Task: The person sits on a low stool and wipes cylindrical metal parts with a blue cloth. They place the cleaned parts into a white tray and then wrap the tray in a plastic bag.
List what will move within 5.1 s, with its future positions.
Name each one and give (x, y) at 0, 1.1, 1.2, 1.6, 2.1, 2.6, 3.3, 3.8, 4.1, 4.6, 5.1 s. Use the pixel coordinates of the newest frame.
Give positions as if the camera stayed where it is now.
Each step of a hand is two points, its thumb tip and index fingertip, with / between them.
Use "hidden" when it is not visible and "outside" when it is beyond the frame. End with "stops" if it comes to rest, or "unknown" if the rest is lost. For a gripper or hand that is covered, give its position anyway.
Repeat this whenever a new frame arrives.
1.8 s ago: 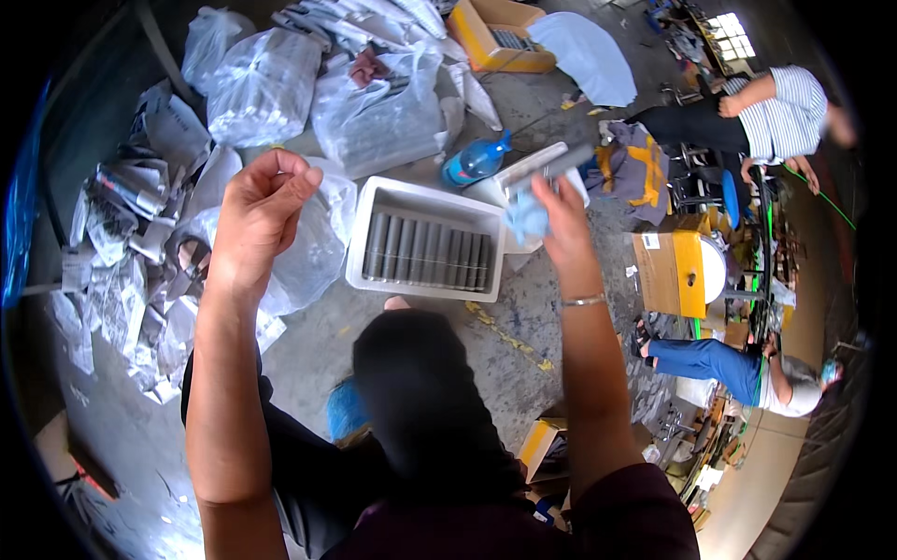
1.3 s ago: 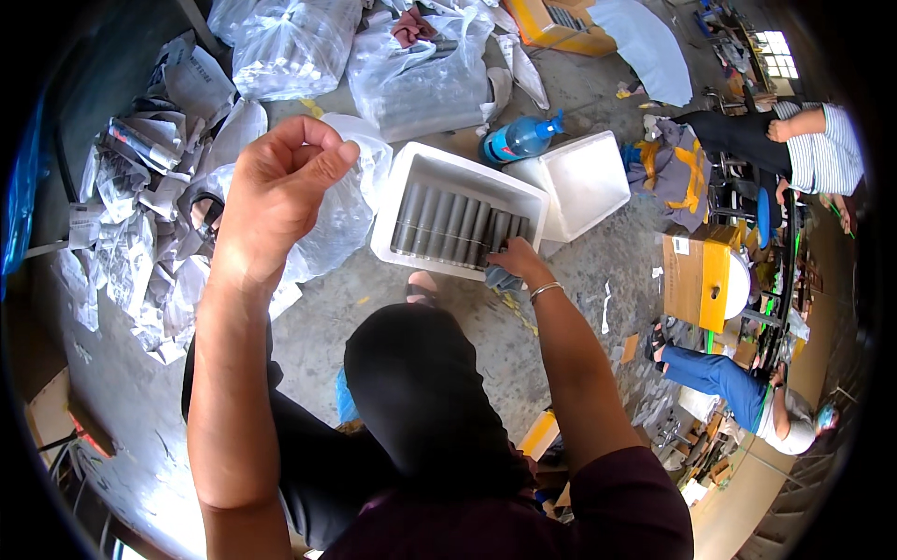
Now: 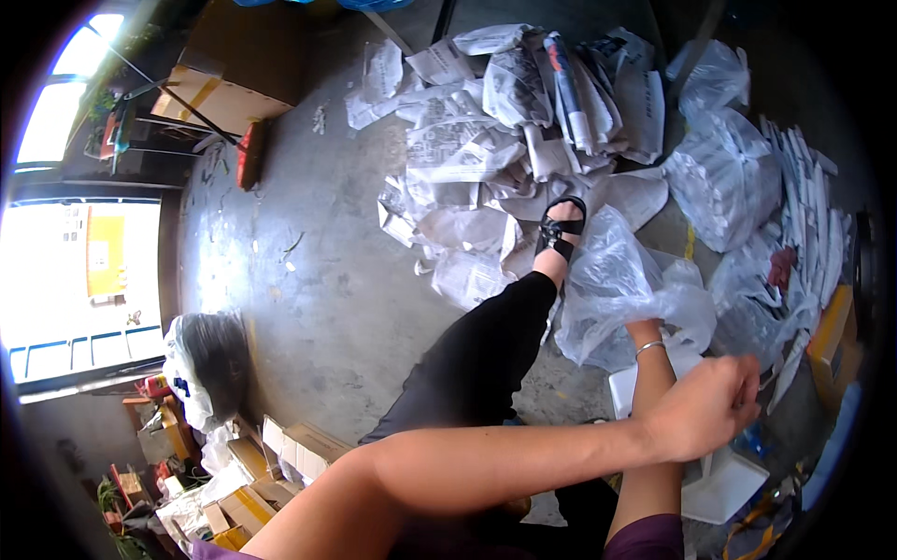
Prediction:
silver metal tube: hidden (728, 446) (734, 469) (754, 456) (764, 450) (783, 355) (761, 306) (773, 299) (784, 350) (791, 314) (764, 275)
light blue cloth: hidden (730, 504) (728, 522) (748, 487) (749, 486) (773, 442) (771, 414) (757, 424) (775, 419) (729, 435) (758, 402)
left hand: (747, 409)/(738, 398) (679, 460)/(694, 427) (683, 498)/(694, 460) (709, 503)/(710, 469) (722, 489)/(740, 454) (756, 428)/(756, 407) (765, 364)/(774, 345) (779, 367)/(770, 351) (773, 422)/(771, 400) (769, 408)/(772, 375) (762, 352)/(760, 335)
right hand: (624, 314)/(630, 303) (745, 477)/(752, 453) (754, 501)/(765, 466) (781, 471)/(786, 442) (790, 470)/(798, 428) unknown

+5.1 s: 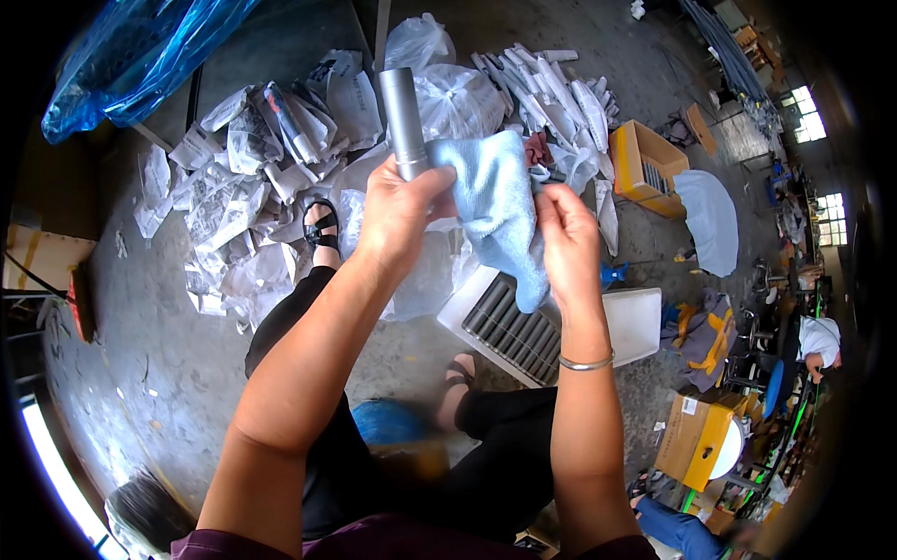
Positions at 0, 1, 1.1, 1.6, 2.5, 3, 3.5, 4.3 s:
silver metal tube: (405, 129) (513, 206) (512, 206) (394, 131) (416, 124) (482, 214) (443, 139) (440, 140)
light blue cloth: (498, 207) (572, 258) (567, 258) (508, 224) (517, 243) (548, 238) (523, 232) (529, 242)
left hand: (449, 170)/(441, 164) (527, 236)/(523, 226) (530, 242)/(527, 230) (447, 161)/(426, 162) (444, 187)/(431, 172) (446, 245)/(456, 215) (440, 197)/(441, 186) (432, 191)/(427, 187)
right hand: (538, 200)/(531, 201) (630, 209)/(591, 190) (629, 207)/(590, 189) (582, 225)/(553, 200) (610, 205)/(601, 199) (601, 242)/(607, 215) (573, 248)/(577, 238) (612, 215)/(593, 214)

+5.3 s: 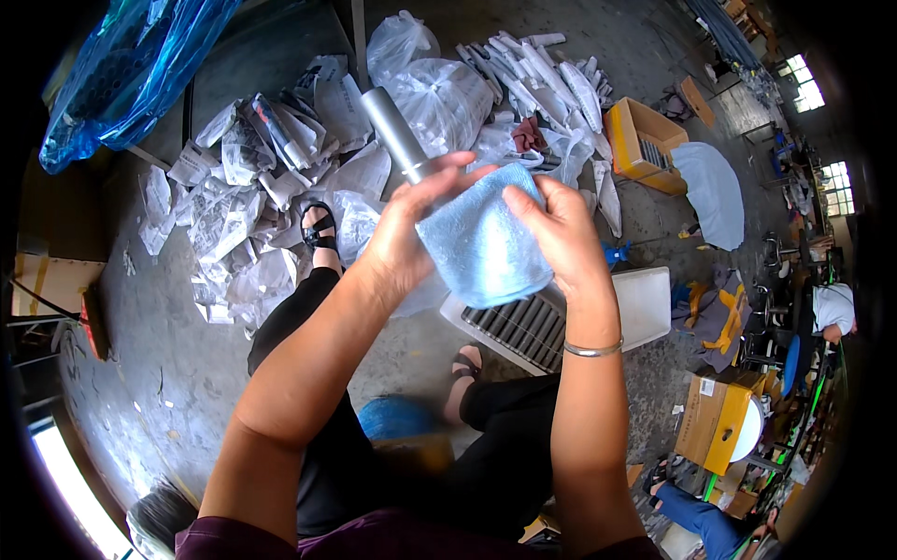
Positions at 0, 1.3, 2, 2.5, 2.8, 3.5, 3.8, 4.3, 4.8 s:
silver metal tube: (397, 139) (403, 150) (453, 197) (468, 218) (473, 208) (491, 220) (491, 201) (514, 179) (512, 202)
light blue cloth: (485, 238) (635, 261) (618, 243) (605, 246) (604, 244) (598, 246) (635, 231) (558, 182) (521, 184)
left hand: (448, 167)/(471, 158) (444, 180)/(446, 182) (485, 237)/(477, 237) (490, 262)/(482, 257) (493, 249)/(486, 247) (505, 260)/(496, 255) (503, 243)/(493, 237) (511, 225)/(502, 217) (507, 275)/(502, 271)
right hand: (510, 192)/(509, 187) (639, 259)/(639, 259) (625, 252)/(630, 248) (609, 253)/(617, 246) (608, 250)/(615, 244) (608, 253)/(610, 249) (646, 235)/(651, 231) (593, 162)/(565, 152) (530, 192)/(523, 171)

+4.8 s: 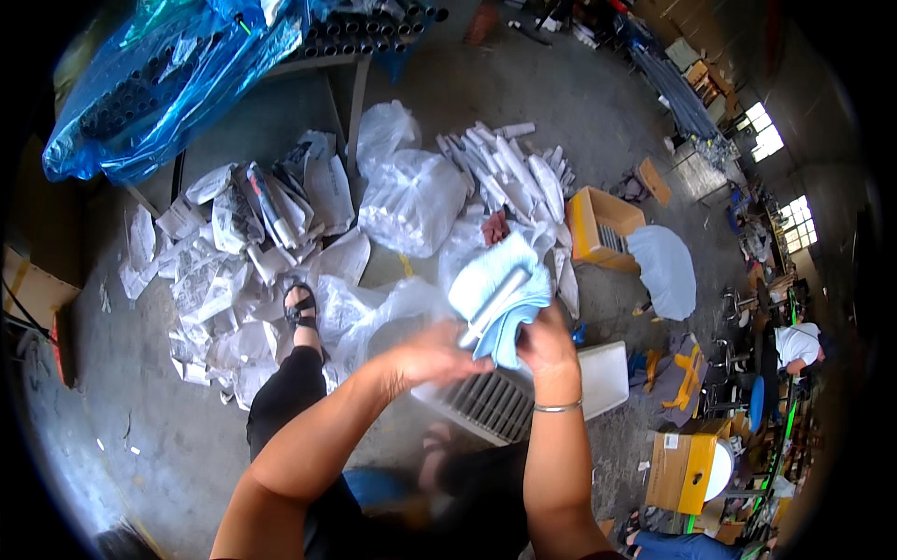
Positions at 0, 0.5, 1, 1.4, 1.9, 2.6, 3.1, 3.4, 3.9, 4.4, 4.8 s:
silver metal tube: (493, 308) (477, 312) (483, 319) (491, 331) (502, 329) (510, 322) (505, 326) (530, 348) (524, 324) (515, 272) (429, 322)
light blue cloth: (502, 294) (501, 292) (503, 295) (503, 315) (514, 314) (530, 301) (523, 302) (568, 304) (541, 300) (496, 310) (434, 325)
left hand: (488, 367)/(482, 363) (469, 347)/(469, 329) (484, 354)/(479, 334) (503, 393)/(503, 372) (512, 388)/(510, 377) (498, 366)/(486, 354) (488, 355)/(471, 344) (502, 355)/(517, 388) (502, 334)/(508, 352) (467, 320)/(464, 306) (417, 259)/(409, 267)
right hand: (509, 301)/(503, 282) (496, 282)/(491, 280) (494, 288)/(487, 285) (492, 323)/(477, 316) (504, 318)/(490, 319) (531, 283)/(520, 282) (529, 287)/(517, 286) (585, 299)/(557, 313) (558, 285)/(524, 294) (488, 309)/(487, 301) (433, 347)/(450, 337)

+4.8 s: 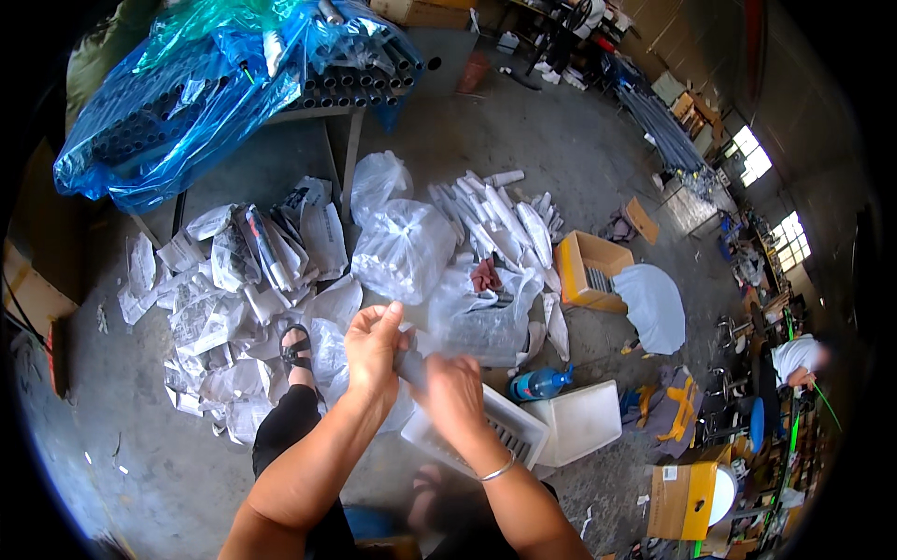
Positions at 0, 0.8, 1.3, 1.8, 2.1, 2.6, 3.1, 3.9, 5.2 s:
silver metal tube: (409, 364) (389, 357) (388, 360) (394, 365) (393, 372) (384, 361) (432, 345) (374, 300) (476, 326)
light blue cloth: (415, 367) (401, 367) (400, 365) (404, 369) (405, 382) (401, 370) (437, 404) (525, 366) (537, 350)
left hand: (397, 305)/(390, 312) (372, 296)/(368, 307) (368, 291)/(364, 303) (370, 298)/(368, 309) (390, 301)/(385, 313) (370, 292)/(366, 306) (419, 338)/(438, 323) (353, 288)/(386, 273) (465, 385)/(471, 356)
right hand: (414, 387)/(431, 378) (384, 398)/(398, 385) (384, 393)/(407, 381) (390, 391)/(412, 381) (377, 398)/(394, 390) (380, 393)/(401, 384) (461, 404)/(422, 406) (575, 349)/(517, 357) (587, 331)/(535, 300)

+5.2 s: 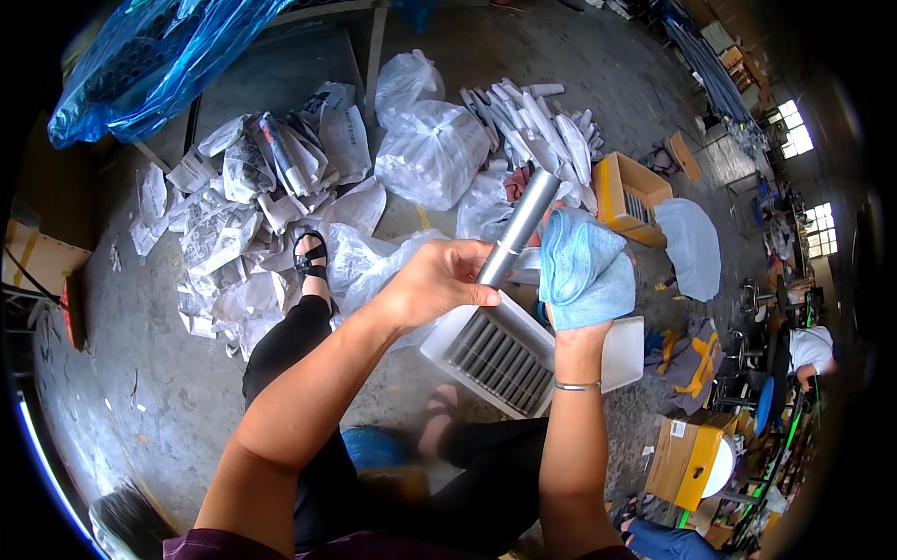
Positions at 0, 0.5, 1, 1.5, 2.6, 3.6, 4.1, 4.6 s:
silver metal tube: (516, 231) (536, 269) (540, 270) (549, 281) (529, 236) (584, 281) (539, 387) (536, 388)
light blue cloth: (583, 269) (579, 275) (578, 265) (588, 277) (521, 284) (632, 280) (547, 374) (544, 372)
left hand: (499, 302)/(508, 267) (494, 302)/(495, 269) (498, 303)/(489, 276) (505, 291)/(508, 299) (484, 276)/(479, 253) (506, 281)/(504, 258) (482, 267)/(478, 261) (469, 253)/(469, 249)
right hand: (640, 256)/(586, 210) (641, 256)/(568, 205) (622, 256)/(572, 219) (632, 270)/(602, 253) (490, 278)/(493, 256) (626, 262)/(628, 248) (541, 364)/(555, 362) (539, 363)/(551, 357)

